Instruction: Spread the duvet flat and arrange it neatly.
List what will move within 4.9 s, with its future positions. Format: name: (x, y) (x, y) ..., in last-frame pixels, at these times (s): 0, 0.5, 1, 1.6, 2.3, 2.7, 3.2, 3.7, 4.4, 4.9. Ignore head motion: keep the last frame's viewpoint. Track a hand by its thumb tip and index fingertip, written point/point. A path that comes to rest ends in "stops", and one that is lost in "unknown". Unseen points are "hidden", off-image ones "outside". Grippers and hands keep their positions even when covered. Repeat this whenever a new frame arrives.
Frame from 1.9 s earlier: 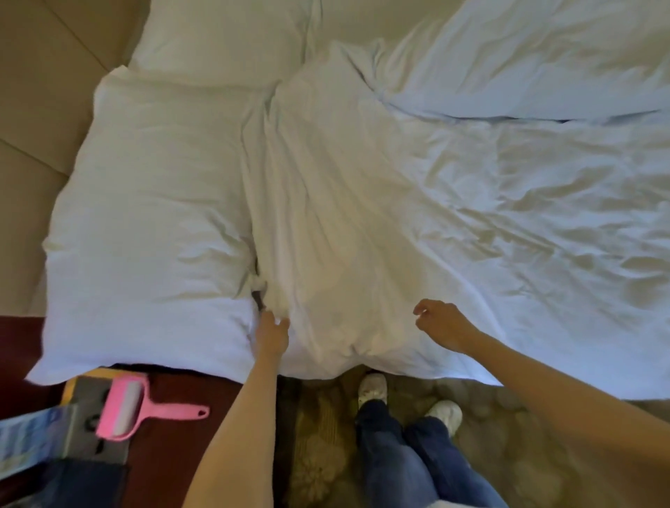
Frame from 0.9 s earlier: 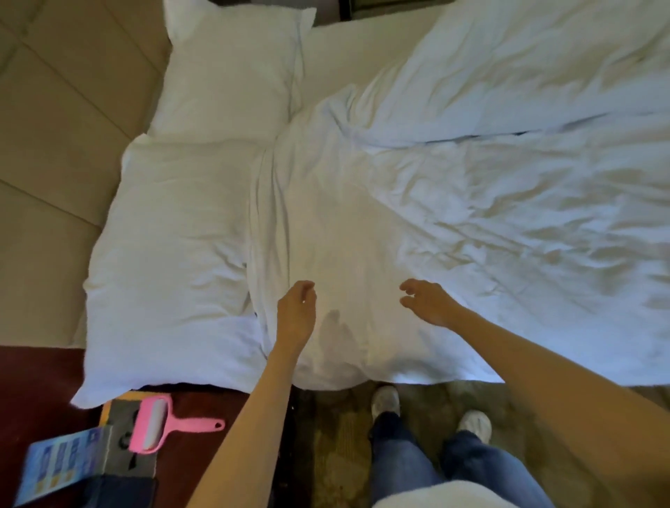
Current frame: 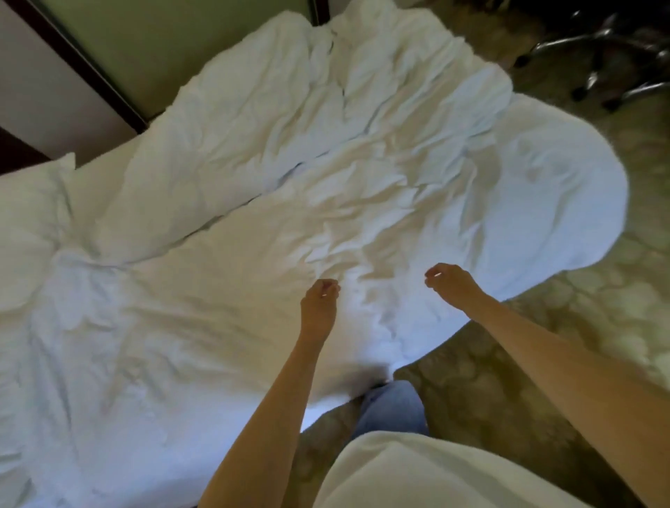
white duvet: (288, 230) (288, 230) (288, 230) (447, 114) (466, 84) (350, 160) (350, 160) (350, 160) (350, 160) (342, 159)
left hand: (336, 289)/(343, 289) (463, 198)/(466, 198) (543, 181)/(520, 180) (534, 178)/(501, 173) (567, 118)/(565, 117) (620, 58)/(616, 63) (586, 34)/(576, 42) (528, 10)/(519, 18) (470, 24)/(444, 39) (435, 67)/(432, 75)
right hand: (429, 280)/(425, 280) (566, 202)/(558, 201) (636, 150)/(638, 143) (581, 94)/(581, 96) (646, 99)/(644, 102) outside (645, 4)/(639, 13) outside outside (414, 14)/(410, 21)

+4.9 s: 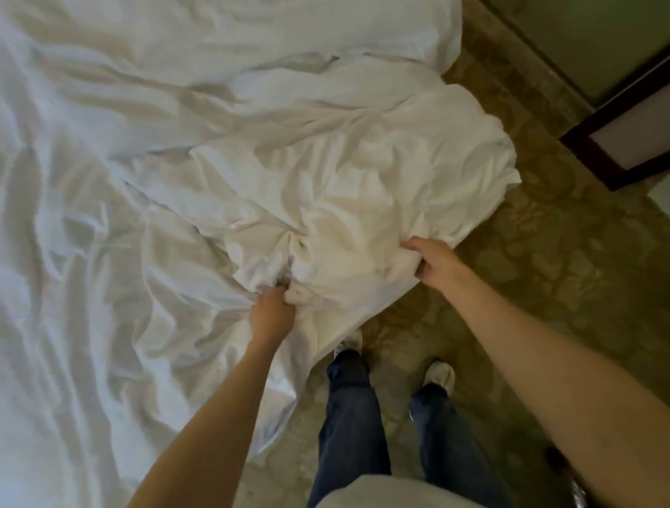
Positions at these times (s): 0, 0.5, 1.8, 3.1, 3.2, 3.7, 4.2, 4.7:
white duvet: (157, 178) (152, 233) (215, 173) (357, 155) (343, 161) (325, 143) (189, 219) (189, 219)
left hand: (281, 297)/(283, 293) (362, 410)/(380, 393) (487, 216)/(459, 191) (669, 129)/outside (656, 155)/(647, 129) (651, 105)/(643, 106) outside outside
right hand: (396, 243)/(399, 240) outside (581, 175)/(569, 183) outside outside outside outside outside

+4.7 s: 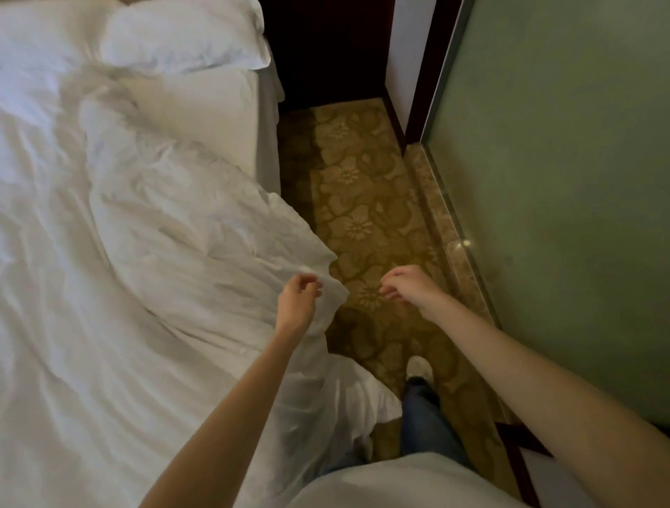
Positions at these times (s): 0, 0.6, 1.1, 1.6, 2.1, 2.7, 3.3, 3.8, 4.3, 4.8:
white duvet: (110, 319) (110, 319) (110, 319) (90, 251) (101, 187) (118, 135) (114, 130) (99, 112) (108, 32) (121, 23)
left hand: (311, 282)/(317, 277) (314, 170)/(313, 170) (251, 161)/(217, 177) (211, 173)/(217, 174) (167, 39)/(157, 30) (150, 36)/(149, 35) (189, 31)/(199, 30) outside outside (210, 19)/(202, 28)
right hand: (386, 280)/(378, 282) (379, 145)/(375, 151) (309, 110)/(307, 116) (254, 106)/(255, 113) (180, 95)/(187, 119) outside outside/(182, 1) outside/(142, 3) outside outside/(212, 7)

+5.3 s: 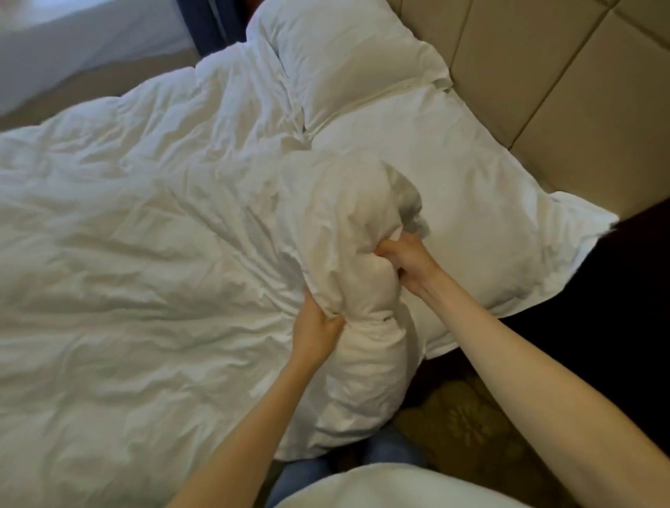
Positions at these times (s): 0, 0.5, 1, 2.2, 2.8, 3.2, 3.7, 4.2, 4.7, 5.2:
white duvet: (157, 257) (173, 269) (170, 247) (170, 247) (170, 247) outside outside outside outside outside
left hand: (341, 312)/(326, 286) (353, 376)/(355, 350) (210, 372)/(224, 365) outside outside outside outside outside outside outside
right hand: (371, 255)/(365, 239) (423, 305)/(446, 303) (290, 340)/(297, 312) outside outside outside outside outside outside outside

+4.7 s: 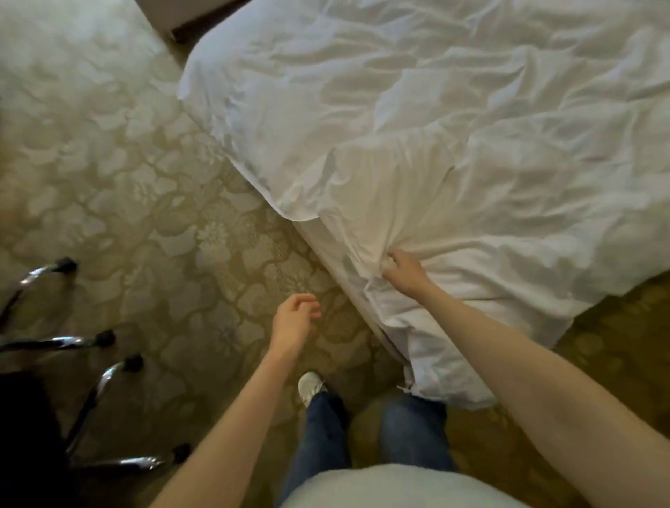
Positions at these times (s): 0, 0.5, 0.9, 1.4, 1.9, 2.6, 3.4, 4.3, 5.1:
white duvet: (482, 141) (433, 124) (390, 72) outside outside outside outside outside outside
left hand: (305, 303)/(316, 299) (258, 235)/(267, 233) (222, 166)/(231, 169) (211, 6)/(226, 12) (162, 2)/outside outside/(178, 2) outside outside/(278, 14) outside
right hand: (383, 269)/(387, 253) (318, 219)/(317, 220) (321, 155)/(328, 180) outside (249, 83)/(249, 89) (228, 28)/(235, 41) (210, 17)/(230, 41) (179, 40)/(177, 56) outside

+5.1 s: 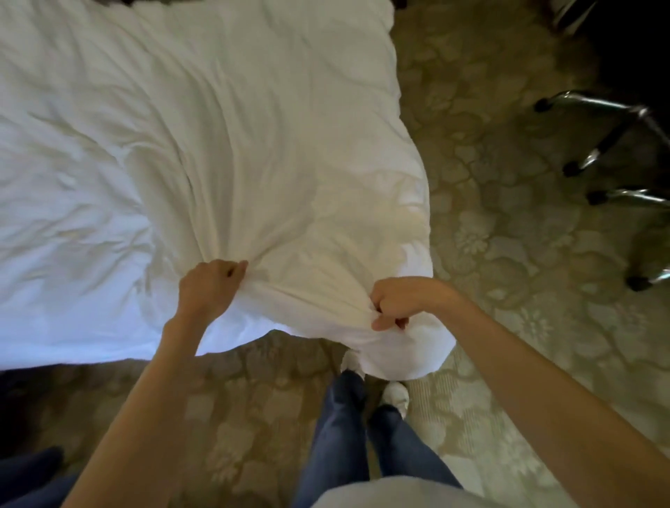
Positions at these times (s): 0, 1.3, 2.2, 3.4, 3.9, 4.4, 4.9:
white duvet: (199, 168) (280, 166) (280, 166) outside (193, 180) stops
left hand: (242, 259)/(238, 279) outside/(9, 304) outside outside outside outside (21, 299)/(33, 274)
right hand: (376, 324)/(391, 321) (74, 272)/(91, 262) outside outside outside outside/(14, 244) (110, 288)/(140, 266)

